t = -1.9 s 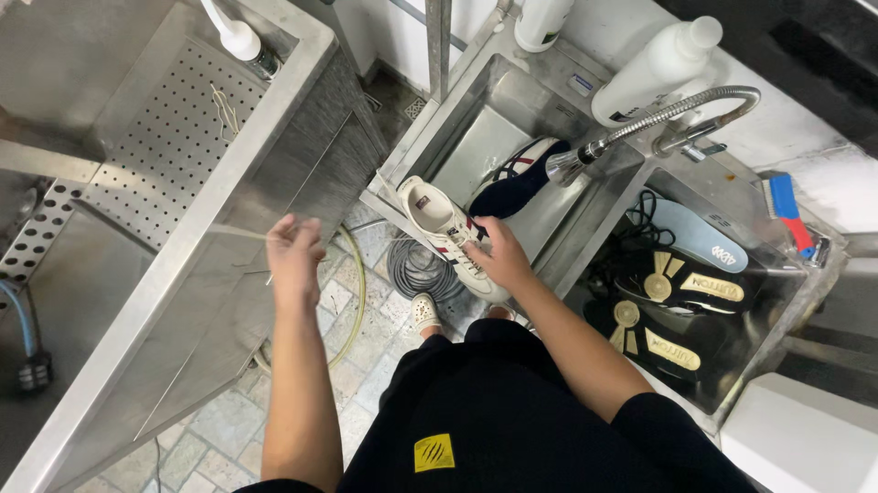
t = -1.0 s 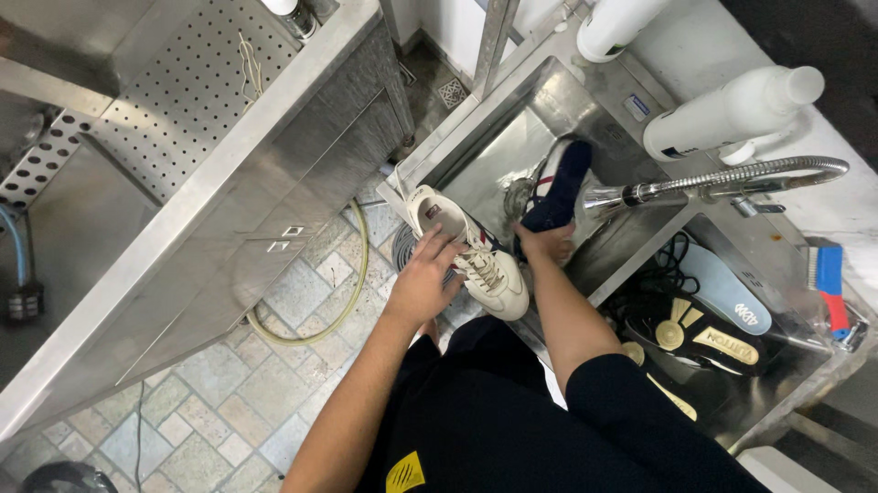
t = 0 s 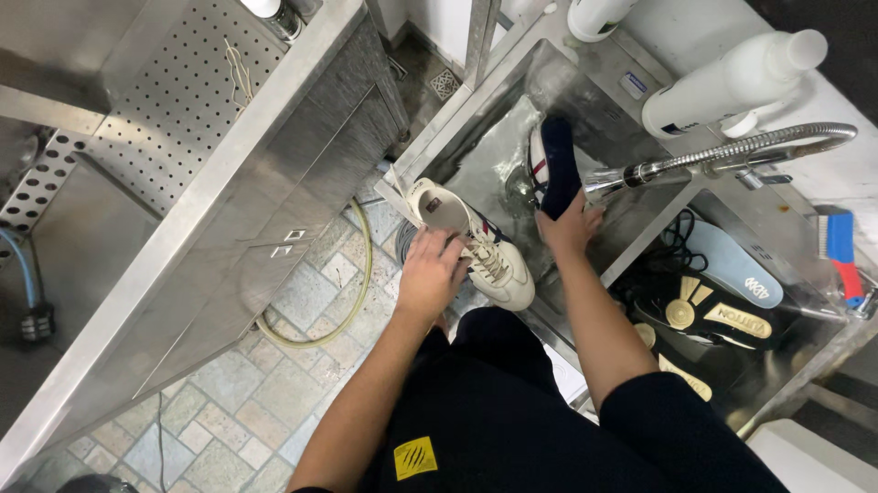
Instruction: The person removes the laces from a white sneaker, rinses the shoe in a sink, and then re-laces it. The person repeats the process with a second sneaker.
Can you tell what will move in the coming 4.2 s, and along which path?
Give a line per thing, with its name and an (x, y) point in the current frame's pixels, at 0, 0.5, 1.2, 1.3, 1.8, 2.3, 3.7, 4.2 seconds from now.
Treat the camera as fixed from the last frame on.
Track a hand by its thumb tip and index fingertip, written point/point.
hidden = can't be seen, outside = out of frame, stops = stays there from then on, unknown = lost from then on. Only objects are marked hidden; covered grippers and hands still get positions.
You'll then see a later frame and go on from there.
second white striped sneaker: (547, 167) (529, 204) stops
navy insole: (558, 166) (545, 215) stops
white shoelace: (486, 253) (466, 253) (471, 251) (452, 253) (468, 258) (471, 264) (522, 285) (511, 278)
left hand: (468, 262)/(466, 242) (462, 262)/(463, 241) (459, 246)/(441, 233) (433, 251)/(413, 230) (456, 268)/(462, 260) (456, 266)/(460, 265) (441, 252)/(456, 248) (443, 247)/(456, 245)
right hand: (535, 212)/(580, 185) (474, 261)/(478, 252) (477, 277)/(487, 268) (480, 275)/(488, 270) (487, 272)/(483, 259) (488, 269)/(480, 259) (589, 277)/(584, 297) (597, 294)/(592, 306)

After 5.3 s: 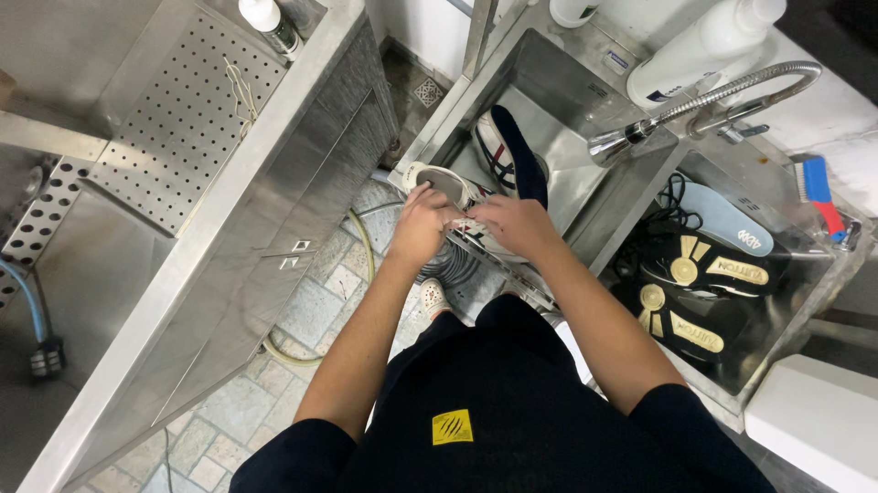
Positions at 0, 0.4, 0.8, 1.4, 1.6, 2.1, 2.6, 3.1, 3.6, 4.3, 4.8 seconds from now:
white sneaker with navy and red stripes: (468, 216) (471, 218) (470, 220) (476, 223) (486, 222) (485, 210) (489, 213) (485, 220) (485, 215) (495, 224) (504, 216)
white shoelace: (468, 222) (486, 219) (484, 215) (475, 224) (467, 222) (448, 216) (461, 219) (484, 231) (482, 234) (483, 231) (487, 223)
left hand: (454, 226)/(462, 219) (468, 236)/(460, 221) (483, 224)/(472, 221) (461, 201)/(463, 214) (427, 212)/(411, 225) (421, 218)/(418, 204) (444, 217)/(437, 212) (490, 229)/(472, 226) (492, 228)/(472, 221) (483, 240)/(484, 229) (491, 236)/(484, 231)
right hand: (483, 221)/(474, 215) (500, 198)/(494, 198) (503, 202)/(494, 207) (510, 236)/(521, 211) (525, 228)/(536, 203) (522, 219)/(538, 190) (523, 227)/(541, 193) (523, 234)/(538, 214) (521, 252)/(528, 225) (512, 209)/(511, 197) (517, 203)/(525, 187)

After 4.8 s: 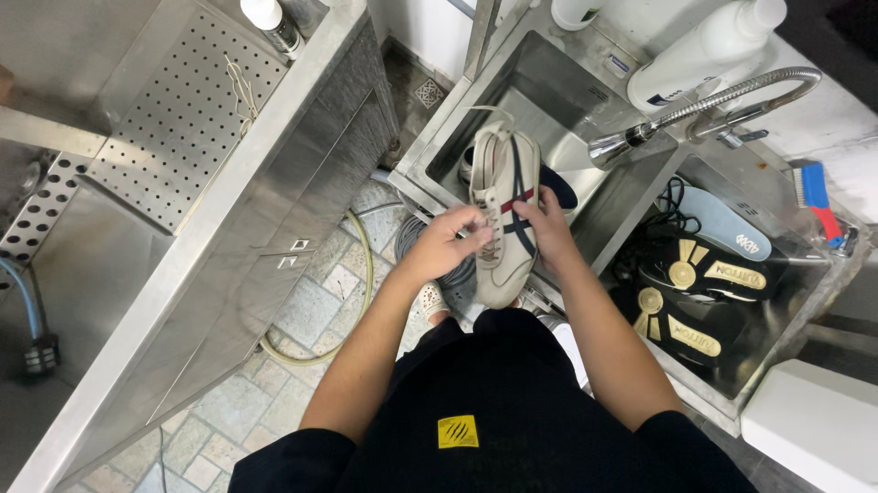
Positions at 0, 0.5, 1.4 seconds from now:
white sneaker with navy and red stripes: (505, 216) (519, 191) (536, 198)
left hand: (492, 237)/(485, 232) (482, 231)/(485, 222) (442, 238)/(451, 261)
right hand: (518, 204)/(526, 188) (529, 195)/(545, 167) (553, 191)/(553, 177)

